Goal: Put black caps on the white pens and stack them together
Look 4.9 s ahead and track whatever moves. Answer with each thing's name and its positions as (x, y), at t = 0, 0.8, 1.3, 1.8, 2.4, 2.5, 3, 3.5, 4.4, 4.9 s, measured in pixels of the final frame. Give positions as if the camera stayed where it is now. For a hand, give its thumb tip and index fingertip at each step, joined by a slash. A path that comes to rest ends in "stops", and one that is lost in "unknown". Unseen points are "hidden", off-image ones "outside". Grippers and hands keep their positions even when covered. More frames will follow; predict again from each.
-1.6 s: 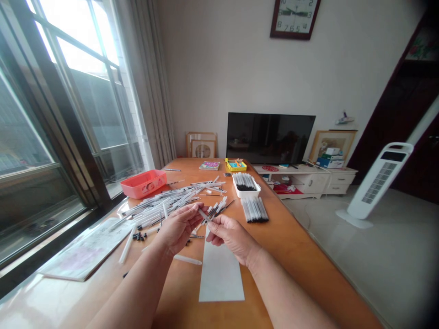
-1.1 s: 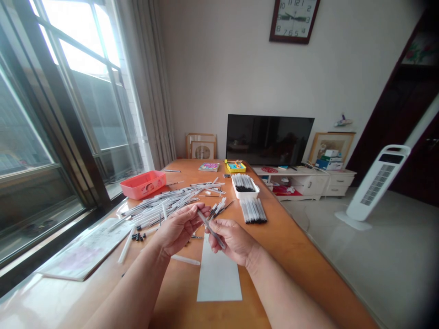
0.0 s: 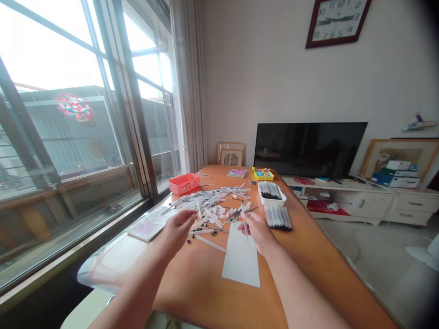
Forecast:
white pen: (245, 224) (246, 222) (247, 218) (248, 219) (248, 218) (248, 218) (248, 217) (249, 216) (252, 208) (249, 210)
left hand: (198, 216)/(198, 215) (183, 223)/(186, 225) (207, 210)/(210, 210) (213, 219)/(211, 220) (216, 219)/(209, 219) (215, 217)/(210, 219) (211, 216)/(210, 217) (213, 213)/(212, 212) (233, 210)/(234, 214) (241, 218)/(244, 219)
right hand: (242, 212)/(241, 219) (243, 212)/(241, 219) (245, 209)/(244, 217) (246, 209)/(244, 217) (246, 209)/(244, 216) (246, 209)/(244, 216) (246, 208)/(244, 215) (248, 207)/(245, 213) (258, 202)/(258, 207) (253, 205)/(252, 209)

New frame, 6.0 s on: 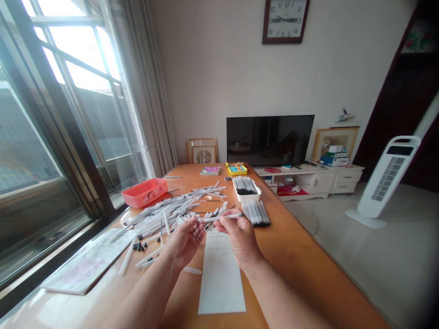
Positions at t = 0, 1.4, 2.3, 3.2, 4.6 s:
white pen: (221, 218) (207, 227) (203, 229) (239, 213) hidden
left hand: (198, 217)/(198, 219) (200, 217)/(198, 216) (191, 214)/(190, 212) (193, 214)/(193, 217) (179, 218)/(181, 214)
right hand: (222, 215)/(223, 216) (211, 230)/(207, 230) (215, 238)/(217, 244) (241, 223)/(241, 223) (210, 242)/(207, 243)

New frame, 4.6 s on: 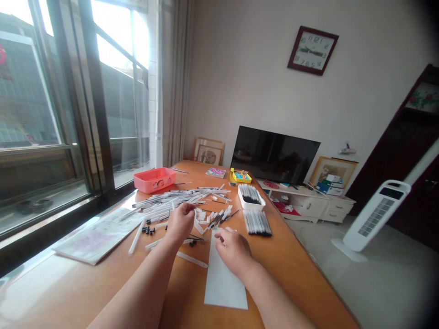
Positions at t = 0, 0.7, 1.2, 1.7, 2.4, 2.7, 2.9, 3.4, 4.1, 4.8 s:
white pen barrel: hidden hidden hidden hidden hidden hidden (196, 214) (210, 226) (215, 234) (211, 223)
thin ink refill: hidden hidden (197, 227) (201, 223) (197, 223) (199, 223) (206, 217) (227, 212) (235, 208) hidden
left hand: (194, 210)/(195, 207) (180, 202)/(177, 199) (181, 202)/(180, 199) (188, 209)/(188, 206) (189, 209)/(188, 208) (200, 210)/(198, 214) (203, 209)/(202, 214) (217, 221)/(219, 220) (223, 232)/(225, 231) (216, 221)/(221, 218)
right hand: (221, 239)/(217, 239) (199, 237)/(198, 239) (209, 233)/(207, 235) (208, 224)/(204, 225) (201, 228)/(201, 228) (201, 223)/(203, 227) (205, 218)/(205, 225) (229, 211)/(229, 210) (233, 208)/(231, 209) (232, 209)/(226, 212)

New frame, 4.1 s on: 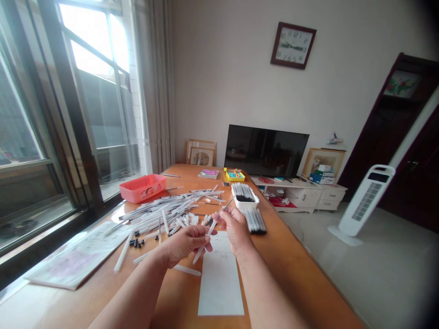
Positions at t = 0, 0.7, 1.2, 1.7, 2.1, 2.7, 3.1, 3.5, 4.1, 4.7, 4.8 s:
white pen barrel: (205, 240) (200, 229) (181, 217) (175, 223) (174, 221) (176, 220) (181, 219) (198, 231) stops
small black pen cap: hidden hidden hidden hidden (183, 254) (183, 252) (190, 236) (213, 219) (211, 220) stops
left hand: (213, 238)/(217, 235) (205, 226)/(211, 223) (187, 215)/(189, 210) (183, 214)/(185, 210) (178, 209)/(182, 209) (179, 209)/(183, 210) (184, 209)/(190, 212) (203, 221)/(208, 231) (205, 224)/(209, 233) stops
right hand: (222, 211)/(221, 212) (221, 212)/(216, 216) (212, 230)/(206, 226) (209, 231)/(205, 223) (200, 236)/(196, 234) (186, 251)/(183, 253) (191, 240)/(192, 241) (215, 215)/(217, 215) (213, 218)/(215, 217) (212, 220)/(211, 218) (212, 219)/(211, 219)

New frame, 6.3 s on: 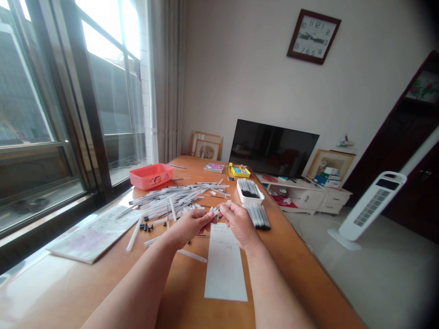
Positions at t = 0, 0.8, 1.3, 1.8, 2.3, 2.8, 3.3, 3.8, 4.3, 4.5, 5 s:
white pen barrel: (210, 218) (210, 218) (211, 218) (212, 219) (214, 218) (214, 217) (214, 216) (214, 215) (215, 215) (217, 215) (221, 213)
left hand: (215, 213)/(216, 225) (215, 213)/(217, 225) (217, 214)/(217, 226) (218, 216)/(218, 227) (217, 217)/(218, 226) (218, 215)/(218, 225) (218, 215)/(217, 225) (220, 216)/(216, 224) (220, 216)/(215, 223) (219, 215)/(216, 226) (219, 221)/(215, 226)

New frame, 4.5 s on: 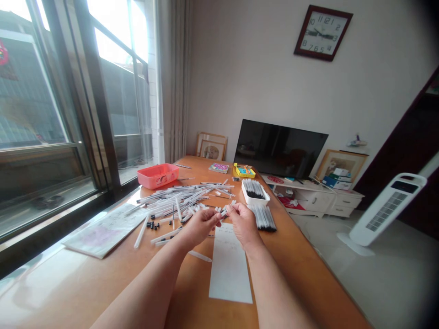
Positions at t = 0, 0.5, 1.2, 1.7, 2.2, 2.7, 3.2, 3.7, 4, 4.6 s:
white pen barrel: (222, 215) (226, 213) (230, 211) (235, 209) (233, 210) (235, 207) (229, 208) (215, 211) (211, 211) (208, 212)
left hand: (224, 215)/(221, 226) (224, 221)/(220, 226) (195, 204)/(196, 200) (209, 219)/(212, 216) (209, 219)/(207, 220) (221, 213)/(219, 214) (215, 208)/(212, 209) (206, 202)/(205, 202) (204, 201)/(203, 201) (200, 200)/(200, 199)
right hand: (228, 205)/(228, 212) (231, 204)/(231, 212) (245, 200)/(242, 206) (251, 199)/(247, 204) (248, 199)/(245, 204) (253, 198)/(249, 202) (243, 204)/(242, 208) (217, 214)/(216, 216) (216, 214)/(214, 217) (212, 214)/(211, 218)

